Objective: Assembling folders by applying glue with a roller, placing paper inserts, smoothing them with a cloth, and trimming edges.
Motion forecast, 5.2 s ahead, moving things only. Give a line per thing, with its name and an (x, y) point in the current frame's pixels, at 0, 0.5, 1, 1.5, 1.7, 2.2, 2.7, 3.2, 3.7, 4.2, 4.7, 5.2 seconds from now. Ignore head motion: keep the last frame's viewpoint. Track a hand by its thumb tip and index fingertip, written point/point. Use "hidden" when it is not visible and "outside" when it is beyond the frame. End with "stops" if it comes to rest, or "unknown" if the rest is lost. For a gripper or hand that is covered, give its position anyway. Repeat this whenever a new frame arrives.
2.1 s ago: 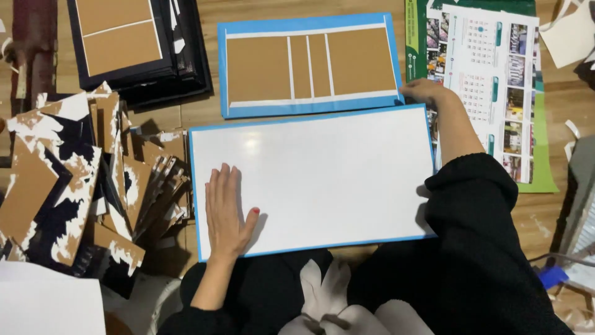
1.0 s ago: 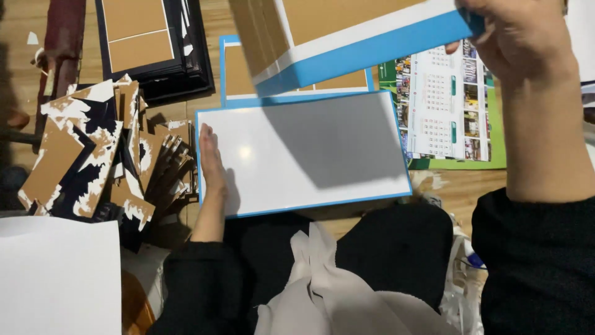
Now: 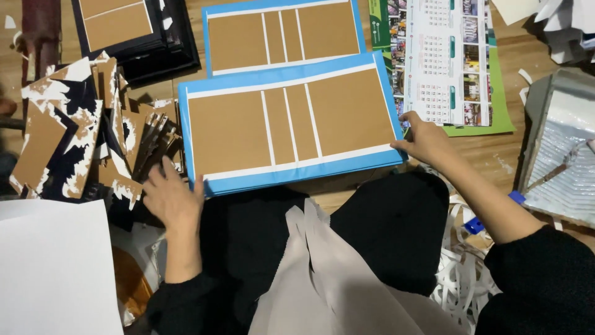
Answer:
glue roller with blue handle: (539, 183) (539, 183) (539, 183) (548, 184) (546, 193) (574, 171) (581, 173) outside (467, 81) (436, 28) (426, 8) (456, 42)
left hand: (205, 179)/(172, 159) (336, 176)/(323, 136) (334, 175)/(318, 134) (331, 173)/(317, 135) (330, 175)/(316, 136) (330, 174)/(316, 136) (331, 173)/(316, 136) (350, 170)/(337, 132) (411, 156)/(402, 144) (407, 145)/(401, 142) stops
right hand: (390, 144)/(404, 122) (376, 112)/(387, 88) (542, 166)/(575, 169) (500, 194)/(517, 219) (504, 204)/(517, 221) (556, 196)/(562, 178) (569, 199)/(569, 177) (590, 193)/outside (455, 126)/(453, 106) (426, 78)/(427, 55) (418, 52)/(420, 32) (442, 95)/(446, 76)

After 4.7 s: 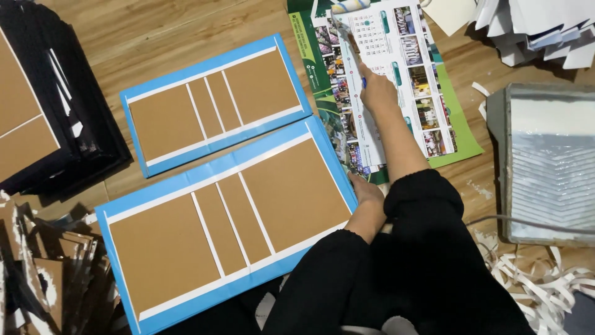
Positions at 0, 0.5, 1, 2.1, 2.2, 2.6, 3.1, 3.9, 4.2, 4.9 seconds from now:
glue roller with blue handle: (357, 56) (397, 100) (407, 82) (451, 191) (448, 198) (443, 168) (446, 193) (440, 222) (398, 147) (392, 155)
left hand: (376, 193)/(368, 190) (376, 193)/(369, 188) (377, 214)/(370, 194) (383, 191)/(370, 184) (386, 194)/(371, 185) (385, 193)/(370, 188) (383, 197)/(371, 192) (385, 201)/(375, 194) (380, 196)/(373, 191) (385, 212)/(374, 192)
right hand: (365, 92)/(361, 70) (399, 140)/(400, 118) (412, 114)/(414, 92) (452, 243)/(455, 210) (453, 246)/(456, 214) (440, 217)/(445, 186) (445, 249)/(452, 217) (447, 276)/(448, 241) (410, 197)/(405, 168) (405, 201)/(401, 169)

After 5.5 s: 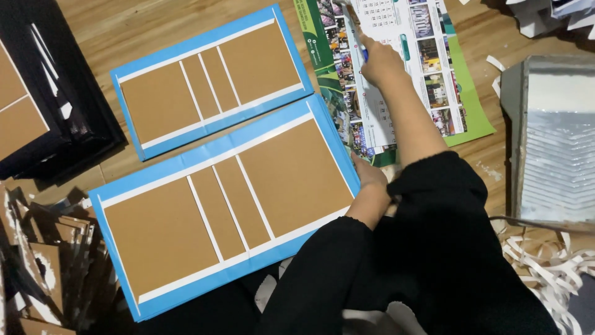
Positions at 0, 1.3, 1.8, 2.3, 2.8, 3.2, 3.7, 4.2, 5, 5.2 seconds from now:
glue roller with blue handle: (358, 33) (380, 46) (406, 76) (411, 22) (432, 17) (452, 82) (487, 201) (467, 186) (440, 205) (425, 161)
left hand: (389, 197)/(375, 179) (383, 197)/(372, 180) (391, 202)/(369, 186) (384, 198)/(372, 183) (382, 199)/(370, 187) (380, 187)/(372, 178) (389, 203)/(371, 180) (389, 185)/(375, 177) stops
right hand: (373, 70)/(362, 40) (387, 87)/(385, 55) (412, 113)/(412, 81) (415, 55)/(413, 23) (429, 44)/(431, 13) (452, 123)/(454, 91) (498, 250)/(495, 215) (470, 234)/(472, 200) (446, 252)/(446, 215) (425, 210)/(427, 175)

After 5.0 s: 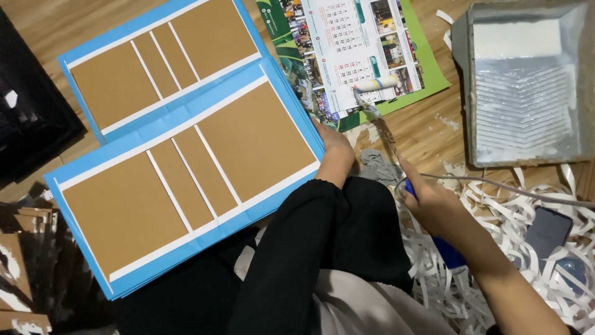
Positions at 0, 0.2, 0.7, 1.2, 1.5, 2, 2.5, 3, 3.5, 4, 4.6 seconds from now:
glue roller with blue handle: (394, 154) (376, 112) (401, 166) (358, 102) (384, 153) (338, 97) (334, 96) (352, 113) (379, 166) (383, 198) (389, 209)
left hand: (345, 142)/(338, 137) (345, 139)/(337, 135) (356, 157)/(342, 133) (347, 135)/(331, 130) (347, 135)/(332, 126) (351, 142)/(335, 135) (347, 146)/(340, 134) (358, 178)/(345, 169) (289, 279)/(282, 248) (234, 304)/(229, 276) (236, 303)/(235, 276)
right hand: (404, 196)/(401, 162) (380, 158)/(380, 126) (413, 210)/(411, 173) (364, 147)/(366, 114) (396, 193)/(391, 162) (346, 140)/(345, 111) (346, 137)/(342, 106) (360, 147)/(356, 117) (384, 182)/(378, 152) (393, 212)/(383, 179) (395, 216)/(384, 178)

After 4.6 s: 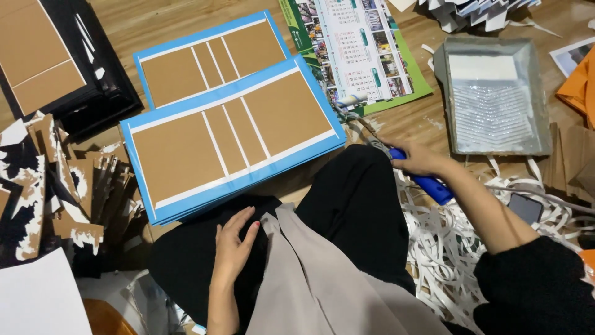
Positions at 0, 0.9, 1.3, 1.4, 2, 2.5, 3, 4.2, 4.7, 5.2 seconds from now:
glue roller with blue handle: (383, 144) (427, 128) (480, 131) (478, 132) (468, 136) stops
calendar sheet with white back: (363, 48) (363, 48) (363, 48) (363, 48) (363, 48) (361, 45) outside (236, 75) (229, 136) (247, 146)
left hand: (257, 224)/(255, 209) (246, 213)/(246, 198) (239, 213)/(239, 200) (238, 211)/(238, 197) (241, 187)/(246, 178) (251, 177)/(257, 168) (317, 37)/(315, 22) unknown
right hand: (388, 162)/(380, 137) (434, 153)/(440, 127) (464, 151)/(476, 152) (463, 151)/(478, 153) (419, 99)/(414, 104) (411, 67)/(417, 72) outside (326, 72)/(325, 74) (323, 81)/(327, 80) (325, 89)/(329, 90)

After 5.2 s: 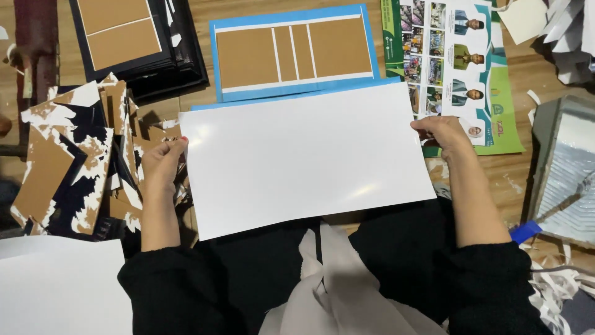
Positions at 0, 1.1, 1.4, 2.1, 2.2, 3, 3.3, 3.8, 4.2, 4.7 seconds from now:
calendar sheet with white back: (307, 158) (310, 154) (313, 154) (315, 153) (314, 154) (312, 155) (311, 154) (318, 151) (312, 149) (312, 146)
left hand: (182, 141)/(182, 148) (196, 139)/(193, 146) (198, 136)/(197, 148) (199, 134)/(199, 147) (200, 134)/(200, 145) (197, 137)/(197, 141) (198, 137)/(196, 141) (201, 133)/(200, 144) (199, 131)/(197, 143) (196, 132)/(197, 129)

